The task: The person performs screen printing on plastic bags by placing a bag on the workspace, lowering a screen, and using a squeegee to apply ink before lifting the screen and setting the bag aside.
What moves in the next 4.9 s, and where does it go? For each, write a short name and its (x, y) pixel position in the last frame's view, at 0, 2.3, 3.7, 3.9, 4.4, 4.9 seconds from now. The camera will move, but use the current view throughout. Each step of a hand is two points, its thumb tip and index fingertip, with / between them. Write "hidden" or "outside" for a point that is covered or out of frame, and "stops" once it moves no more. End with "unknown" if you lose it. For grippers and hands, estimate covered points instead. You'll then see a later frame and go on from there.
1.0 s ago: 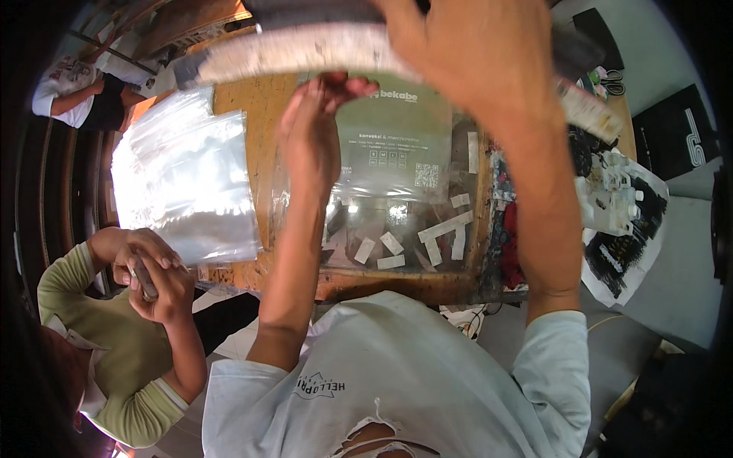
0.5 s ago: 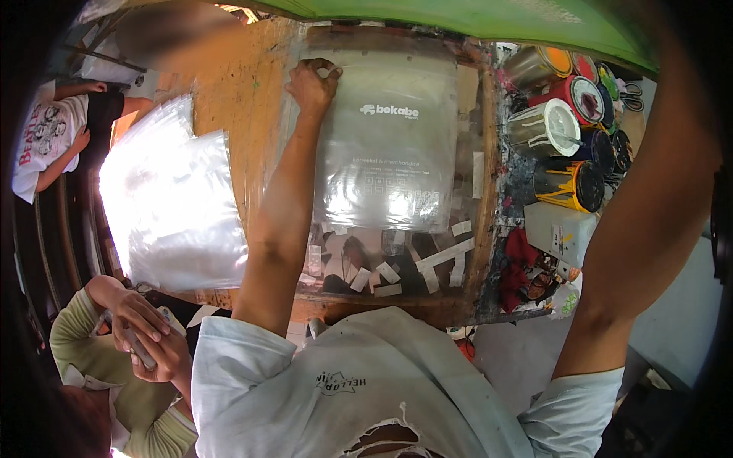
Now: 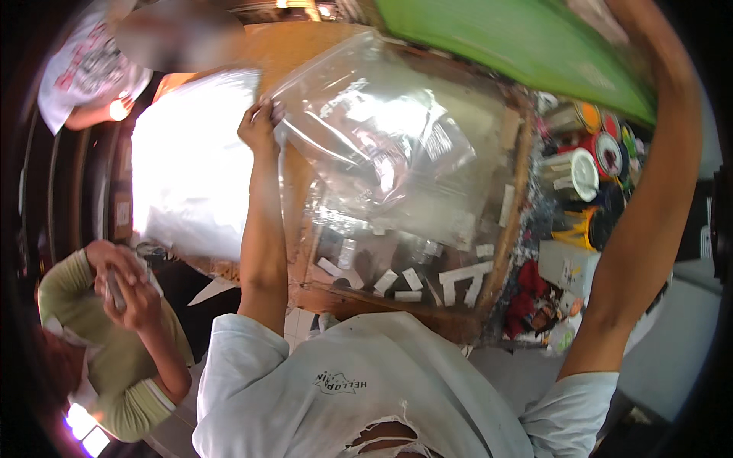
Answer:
red-framed green printing screen: (515, 46) (495, 84) (439, 159) (439, 162) (433, 161) (440, 164)
long black squeegee: hidden hidden (432, 193) (446, 142) (465, 89) (437, 213)
left hand: (274, 93)/(272, 94) (435, 234)/(431, 203) (372, 248)/(377, 244) (373, 250)/(376, 250) (372, 256)/(371, 260) (368, 253)/(375, 254)

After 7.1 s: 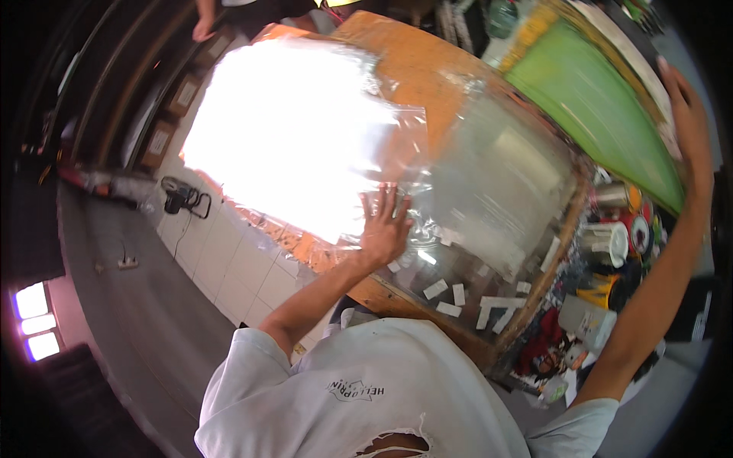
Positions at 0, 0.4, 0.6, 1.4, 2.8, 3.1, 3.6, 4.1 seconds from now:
red-framed green printing screen: (596, 103) (601, 142) hidden hidden (511, 197) (507, 197) stops
long black squeegee: hidden hidden hidden hidden (524, 187) (483, 262) (488, 241) (537, 149)
clear plastic bag: (372, 177) (502, 193) (509, 198) (502, 195) hidden hidden hidden hidden
left hand: (411, 220)/(407, 195) (504, 238)/(517, 210) (507, 243)/(518, 216) (483, 261)/(493, 235) (437, 264)/(437, 261) (436, 256)/(439, 254) (428, 255)/(435, 253) (429, 259)/(429, 260)
right hand: (663, 71)/(670, 70) (661, 77)/(659, 99) unknown

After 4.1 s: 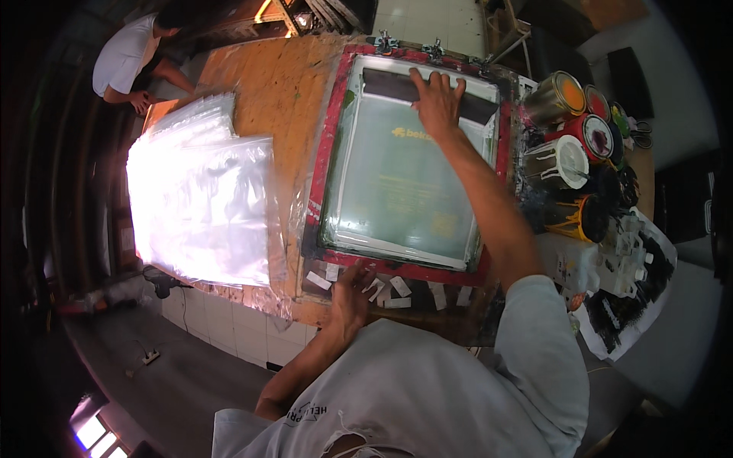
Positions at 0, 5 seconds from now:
red-framed green printing screen: (410, 166) (429, 60)
left hand: (356, 263)/(362, 260) (419, 216)/(421, 180)
right hand: (414, 104)/(411, 72) outside

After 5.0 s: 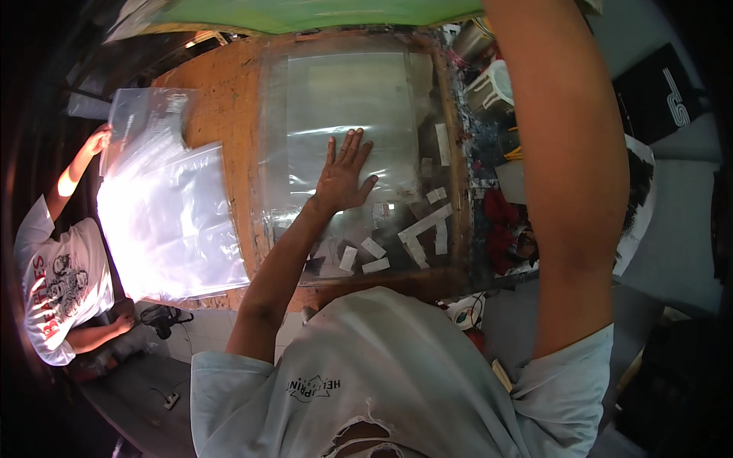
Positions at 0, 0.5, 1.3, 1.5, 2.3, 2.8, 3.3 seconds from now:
red-framed green printing screen: (321, 14) (322, 11) (325, 8) (343, 116) (355, 126) (353, 128) (353, 135)
long black squeegee: hidden hidden hidden (360, 165) (362, 191) (352, 78) (354, 56)
left hand: (375, 177)/(368, 142) (380, 192)/(361, 163) (377, 191)/(353, 161) (297, 239)/(301, 207) (323, 228)/(331, 223) (323, 234)/(330, 237) (325, 237)/(328, 241)

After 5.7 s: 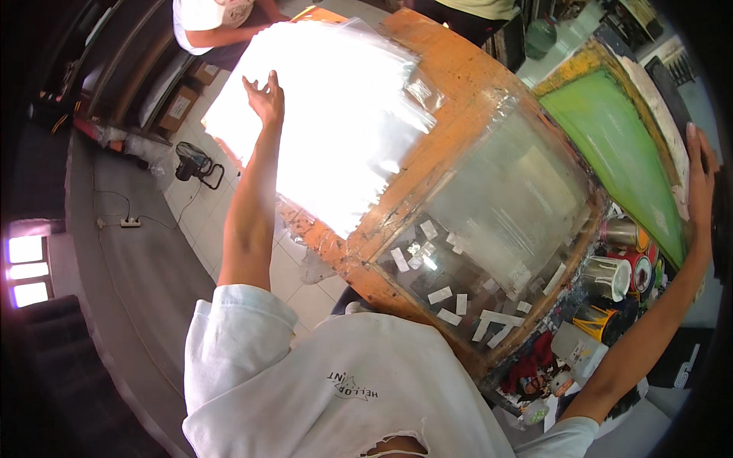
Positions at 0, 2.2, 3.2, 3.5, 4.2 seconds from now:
red-framed green printing screen: (613, 149) hidden (525, 214) (523, 217) (517, 212)
long black squeegee: (676, 112) hidden (494, 262) (489, 269) (554, 174)
left hand: (271, 73)/(247, 77) (490, 272)/(501, 250) (443, 255)/(446, 252) (442, 257)/(445, 254) (437, 262)/(439, 263)

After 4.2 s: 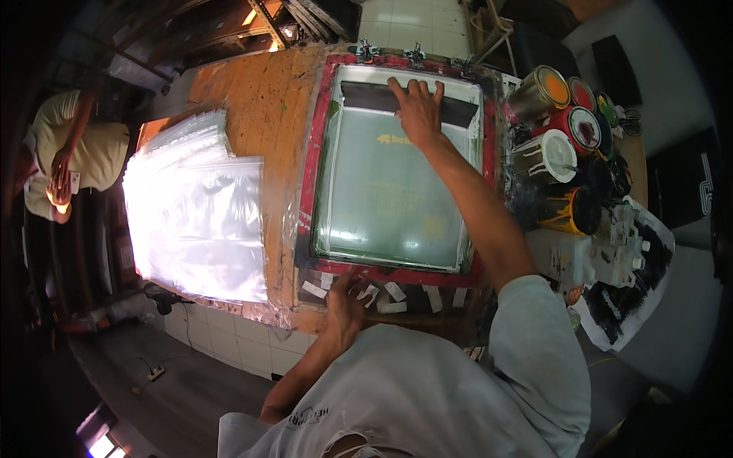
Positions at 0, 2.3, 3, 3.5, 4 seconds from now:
red-framed green printing screen: (396, 169) (412, 17) (406, 71) hidden hidden
long black squeegee: (409, 104) outside hidden hidden hidden
left hand: (347, 271)/(355, 267) (153, 207)/(148, 216) (428, 201)/(421, 169) (410, 229)/(399, 199) (411, 242)/(402, 213)
right hand: (401, 110)/(391, 81) outside outside unknown

